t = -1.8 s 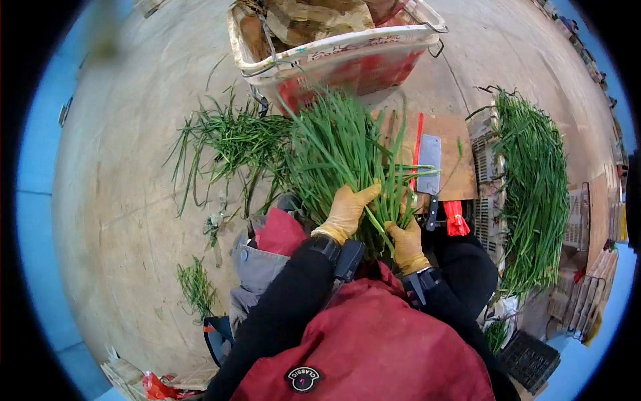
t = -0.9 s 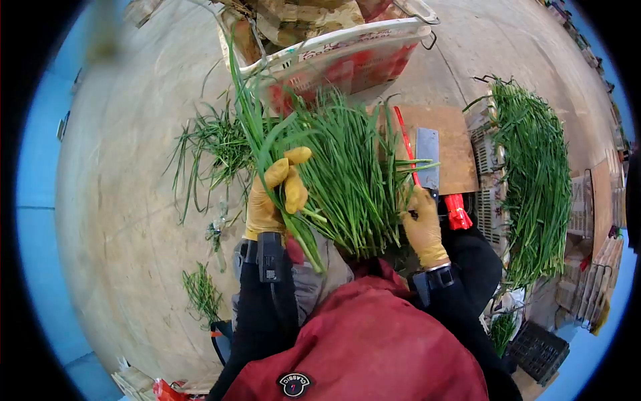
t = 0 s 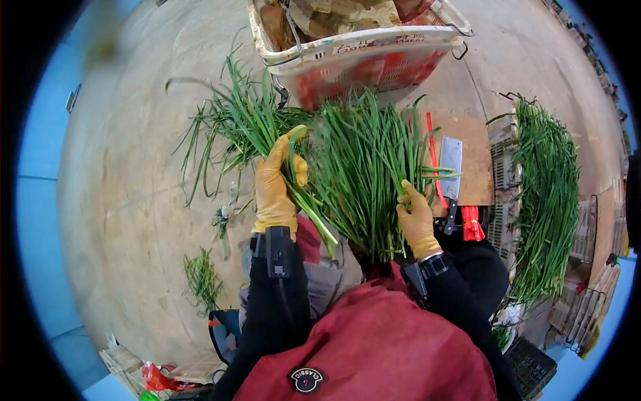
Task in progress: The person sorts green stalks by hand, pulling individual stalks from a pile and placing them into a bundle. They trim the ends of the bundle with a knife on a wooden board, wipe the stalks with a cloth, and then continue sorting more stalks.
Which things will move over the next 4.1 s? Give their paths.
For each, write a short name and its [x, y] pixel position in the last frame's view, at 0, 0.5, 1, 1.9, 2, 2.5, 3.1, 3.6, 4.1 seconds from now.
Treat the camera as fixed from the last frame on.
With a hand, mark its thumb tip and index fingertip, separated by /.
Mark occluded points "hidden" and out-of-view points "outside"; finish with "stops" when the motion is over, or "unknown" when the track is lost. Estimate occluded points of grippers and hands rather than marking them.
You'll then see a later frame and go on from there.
bunch of leafy green stalks: [280, 160] [287, 156] [291, 158] [256, 163] [253, 163] [251, 162] [253, 165] stops
left hand: [281, 138]/[299, 132] [293, 137]/[311, 133] [300, 137]/[317, 135] [253, 142]/[270, 131] [252, 140]/[269, 130] [250, 137]/[268, 131] [250, 139]/[269, 132] stops
right hand: [401, 206]/[405, 183] [396, 202]/[402, 186] [375, 190]/[385, 190] [359, 200]/[354, 189] [363, 199]/[358, 181] [386, 189]/[390, 160] [359, 213]/[355, 207] [361, 221]/[363, 211] [362, 219]/[363, 209]

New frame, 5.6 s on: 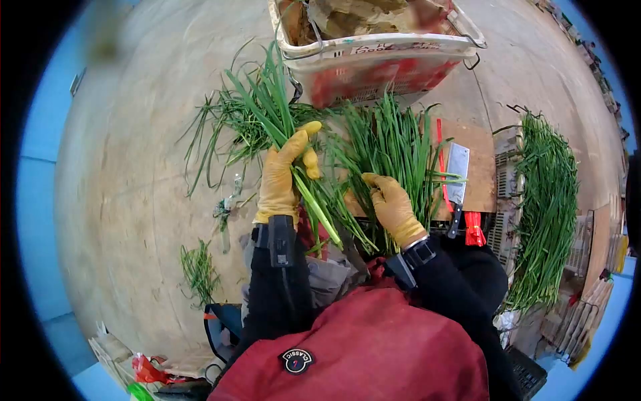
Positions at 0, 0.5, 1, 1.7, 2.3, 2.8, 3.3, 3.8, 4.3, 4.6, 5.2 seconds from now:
bunch of leafy green stalks: [288, 150] [286, 146] [286, 135] [290, 128] [317, 136] [336, 136] [365, 135] [340, 112] [356, 112] [323, 114] [352, 132]
single green stalk: hidden hidden hidden [396, 111] [425, 85] [408, 83] hidden hidden hidden hidden hidden
left hand: [302, 133]/[315, 128] [298, 129]/[311, 125] [300, 124]/[314, 123] [303, 119]/[318, 119] [332, 121]/[343, 121] [362, 136]/[366, 124] [387, 141]/[387, 129] [365, 117]/[361, 95] [373, 135]/[367, 104] [342, 110]/[342, 90] [370, 122]/[370, 109]
right hand: [375, 191]/[368, 176] [399, 176]/[403, 160] [386, 99]/[383, 91] [386, 80]/[384, 77] [434, 42]/[426, 33] [425, 43]/[409, 28] [414, 170]/[415, 155] [398, 210]/[397, 197] [378, 174]/[380, 156] [414, 147]/[411, 146] [397, 189]/[404, 180]

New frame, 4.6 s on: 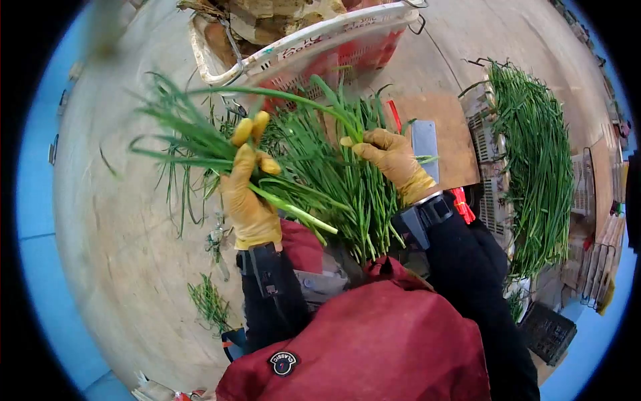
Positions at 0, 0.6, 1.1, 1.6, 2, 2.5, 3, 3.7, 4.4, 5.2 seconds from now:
bunch of leafy green stalks: [230, 160] [275, 159] [213, 191] [184, 205] [181, 199] [178, 203] [178, 204] [181, 202] [210, 179] [279, 144]
left hand: [245, 150]/[245, 125] [289, 143]/[289, 127] [192, 165]/[205, 134] [166, 194]/[170, 156] [168, 193]/[168, 159] [165, 200]/[168, 164] [164, 200]/[169, 169] [169, 201]/[173, 163] [203, 167]/[211, 150] [300, 140]/[288, 125]
right hand: [352, 150]/[351, 148] [346, 200]/[351, 188] [362, 223]/[352, 203] [361, 194]/[355, 183] [329, 185]/[319, 171] [334, 171]/[326, 158] [348, 182]/[343, 174] [340, 162]/[341, 147] [335, 155]/[337, 153] [329, 175]/[325, 167]

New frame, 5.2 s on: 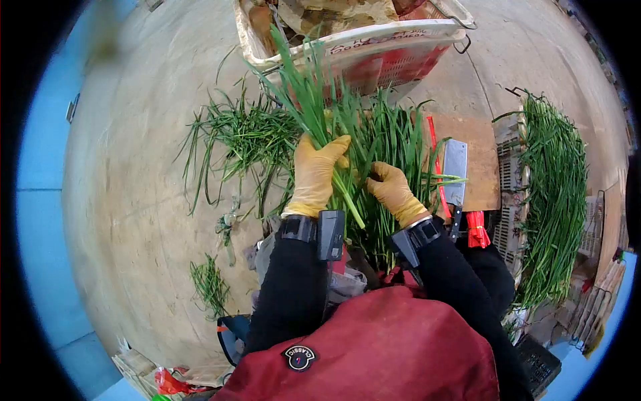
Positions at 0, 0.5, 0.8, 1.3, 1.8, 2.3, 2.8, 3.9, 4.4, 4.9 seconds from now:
bunch of leafy green stalks: [322, 140] [328, 142] [333, 141] [331, 141] [322, 143] [270, 121] [254, 127] [180, 248] [195, 276] [245, 254]
left hand: [346, 140]/[333, 122] [349, 142]/[340, 127] [357, 146]/[348, 134] [352, 147]/[343, 137] [344, 142]/[333, 132] [321, 107]/[285, 50] [346, 72]/outside [185, 240]/[163, 193] [206, 265]/[222, 255] [276, 268]/[257, 197]
right hand: [362, 179]/[359, 171] [362, 186]/[360, 176] [363, 181]/[362, 173] [367, 182]/[365, 175] [392, 191]/[390, 174] [381, 199]/[374, 195] [389, 230]/[371, 205] [420, 218]/[423, 210] [364, 279]/[342, 259] [474, 253]/[451, 240]

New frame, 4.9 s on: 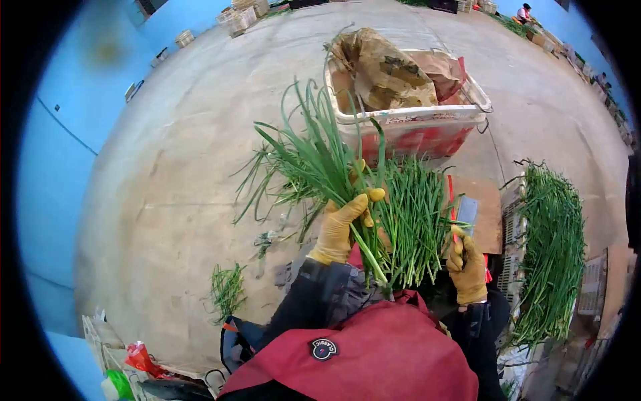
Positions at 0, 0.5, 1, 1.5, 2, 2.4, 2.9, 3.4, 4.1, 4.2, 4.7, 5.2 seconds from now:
bunch of leafy green stalks: [343, 195] [376, 213] [368, 217] [368, 213] [382, 216] [381, 228] [375, 219] [377, 217] [384, 218] [387, 217] stops
few thin green stalks: hidden hidden [434, 206] [476, 183] [415, 172] [466, 176] [479, 206] [454, 196] [451, 187] [447, 184] [459, 162] [439, 182]
left hand: [364, 198]/[357, 170] [399, 223]/[400, 199] [388, 241]/[393, 211] [382, 229]/[385, 209] [398, 240]/[398, 214] [397, 248]/[402, 227] [386, 230]/[389, 223] [391, 229]/[392, 226] [395, 236]/[396, 231] [400, 239]/[400, 229] [402, 246]/[405, 238] [401, 246]/[405, 235]
right hand: [471, 239]/[456, 233] [417, 172]/[405, 184] [425, 178]/[414, 179] [482, 171]/[470, 158] [409, 171]/[399, 176] [469, 173]/[456, 169] [465, 212]/[462, 199] [448, 199]/[443, 191] [450, 184]/[435, 184] [446, 186]/[432, 190] [464, 152]/[446, 140] [437, 176]/[419, 182]

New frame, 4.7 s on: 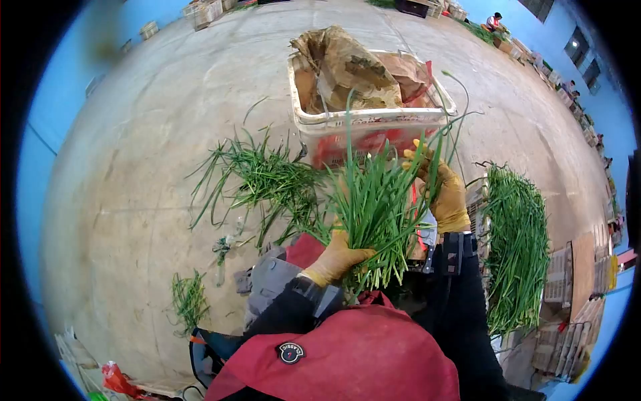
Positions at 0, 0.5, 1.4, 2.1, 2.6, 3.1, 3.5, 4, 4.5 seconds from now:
bunch of leafy green stalks: [365, 223] [361, 225] [324, 174] [271, 236] [227, 164] hidden hidden hidden hidden
few thin green stalks: [433, 168] [413, 188] [441, 134] [313, 156] [304, 160] [249, 250] [237, 271] hidden hidden
left hand: [374, 252]/[376, 244] [372, 253]/[375, 241] [318, 200]/[315, 187] [252, 257]/[246, 250] [227, 171]/[202, 160] [230, 237]/[246, 223] [208, 266]/[221, 262] [161, 303]/[166, 298] [224, 214]/[231, 208]
right hand: [440, 159]/[419, 146] [411, 182]/[392, 188] [435, 135]/[408, 134] [300, 144]/[283, 137] [293, 185]/[280, 187] [261, 264]/[261, 268] [266, 268]/[266, 270] [355, 244]/[346, 240] [417, 258]/[417, 253]

